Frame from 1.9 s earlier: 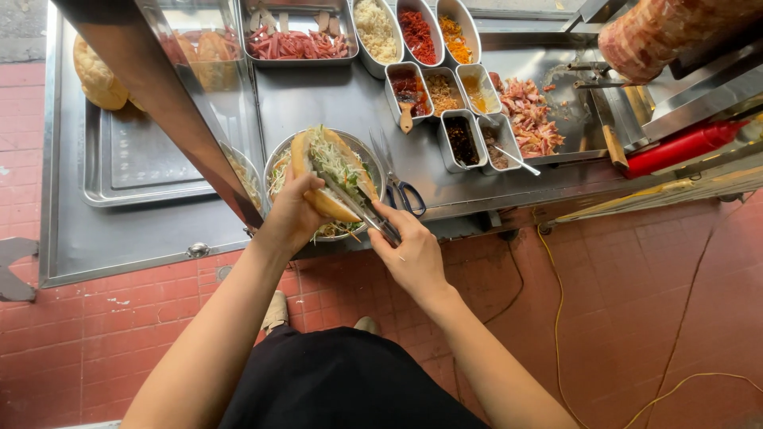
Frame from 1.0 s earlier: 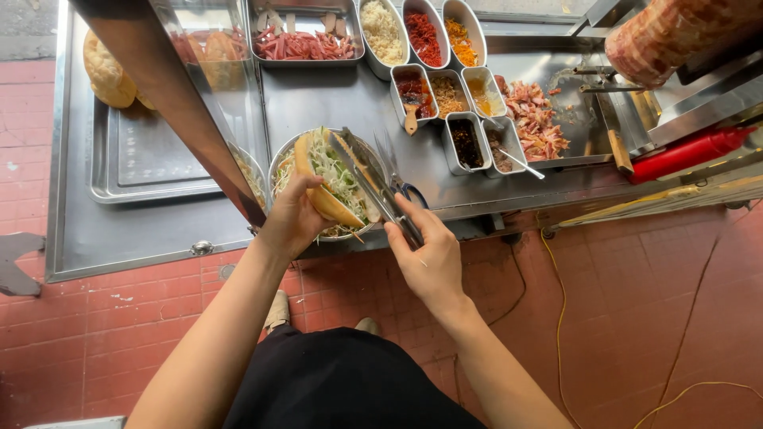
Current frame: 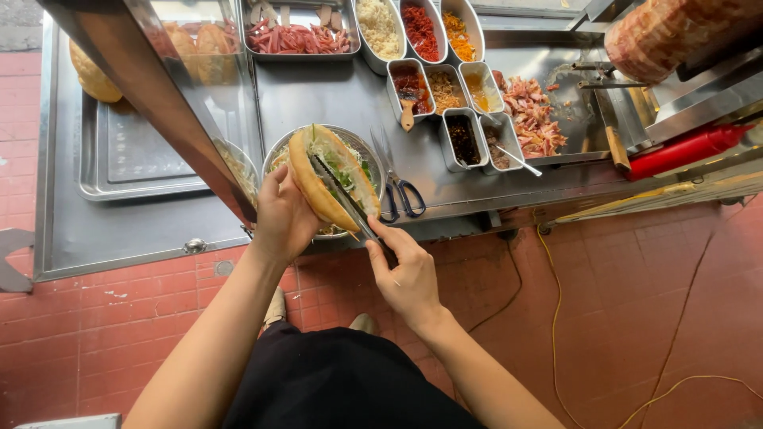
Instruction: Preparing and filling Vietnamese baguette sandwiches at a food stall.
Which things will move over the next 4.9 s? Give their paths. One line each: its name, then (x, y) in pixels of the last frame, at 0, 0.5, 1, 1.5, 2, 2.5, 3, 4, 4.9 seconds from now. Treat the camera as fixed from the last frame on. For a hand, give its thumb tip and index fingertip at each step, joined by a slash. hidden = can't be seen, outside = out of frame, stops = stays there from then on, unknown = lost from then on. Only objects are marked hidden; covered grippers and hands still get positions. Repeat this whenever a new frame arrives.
baguette sandwich with shredded vegetables: (333, 180) (316, 194) (319, 218) (389, 195) (431, 153) (415, 140) stops
metal tongs: (349, 205) (382, 148) (336, 178) (316, 162) stops
plain baguette roll: (93, 72) (93, 72) (93, 72) (93, 72) (93, 72) (93, 72) (93, 72) (14, 143) (329, 235)
left hand: (285, 163)/(325, 147) (267, 174)/(314, 156) (301, 202)/(325, 197) (366, 201)/(356, 195) (296, 229)/(300, 210) (157, 157)/(163, 152) (129, 50)/(129, 64) (69, 152)/(56, 120) (303, 193)/(338, 195)
right hand: (370, 242)/(372, 216) (398, 188)/(408, 164) (350, 203)/(359, 182) (395, 232)/(397, 216) (426, 174)/(433, 170) (370, 143)/(379, 126) (292, 105)/(292, 104) (393, 154)/(391, 148) (397, 212)/(417, 192)

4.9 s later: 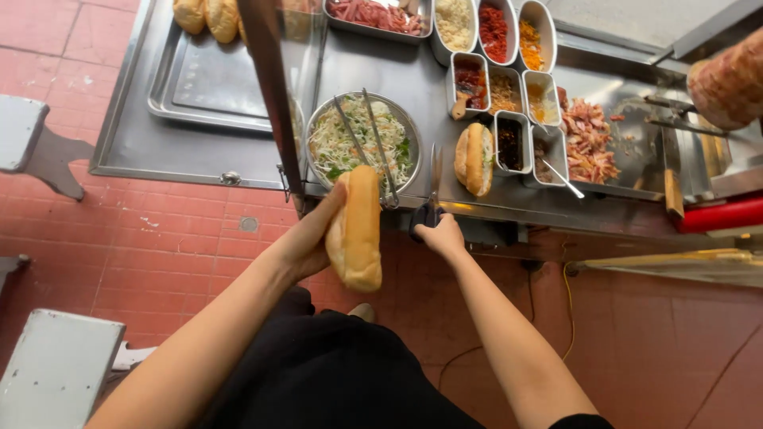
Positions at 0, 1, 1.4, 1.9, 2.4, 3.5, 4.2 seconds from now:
plain baguette roll: (356, 228) (410, 121) (426, 153) (423, 144) (401, 167) (343, 195) (363, 190)
scissors with dark blue handles: (434, 199) (418, 241) (422, 240) (421, 221) (412, 234) (415, 226) (414, 187)
left hand: (339, 183)/(371, 194) (382, 95)/(419, 119) (396, 139)/(432, 158) (402, 132)/(421, 127) (386, 121)/(408, 143) (311, 170)/(354, 180) (359, 194)/(363, 178)
right hand: (422, 226)/(447, 211) (424, 259)/(401, 275) (420, 250)/(404, 265) (419, 238)/(394, 249) (417, 251)/(389, 266) (406, 239)/(417, 258) (344, 240)/(388, 177)

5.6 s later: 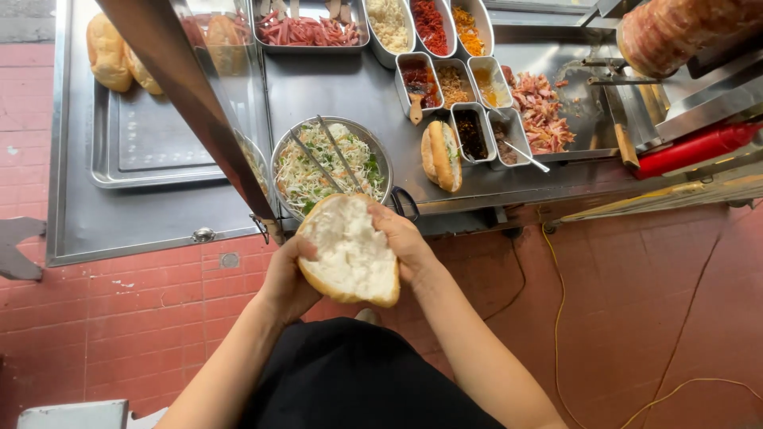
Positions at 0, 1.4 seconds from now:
metal tongs: (331, 167) (378, 204)
plain baguette roll: (349, 250) (320, 254)
left hand: (313, 249)/(345, 229) (309, 256)/(317, 240)
right hand: (371, 216)/(359, 202) (372, 243)/(379, 222)

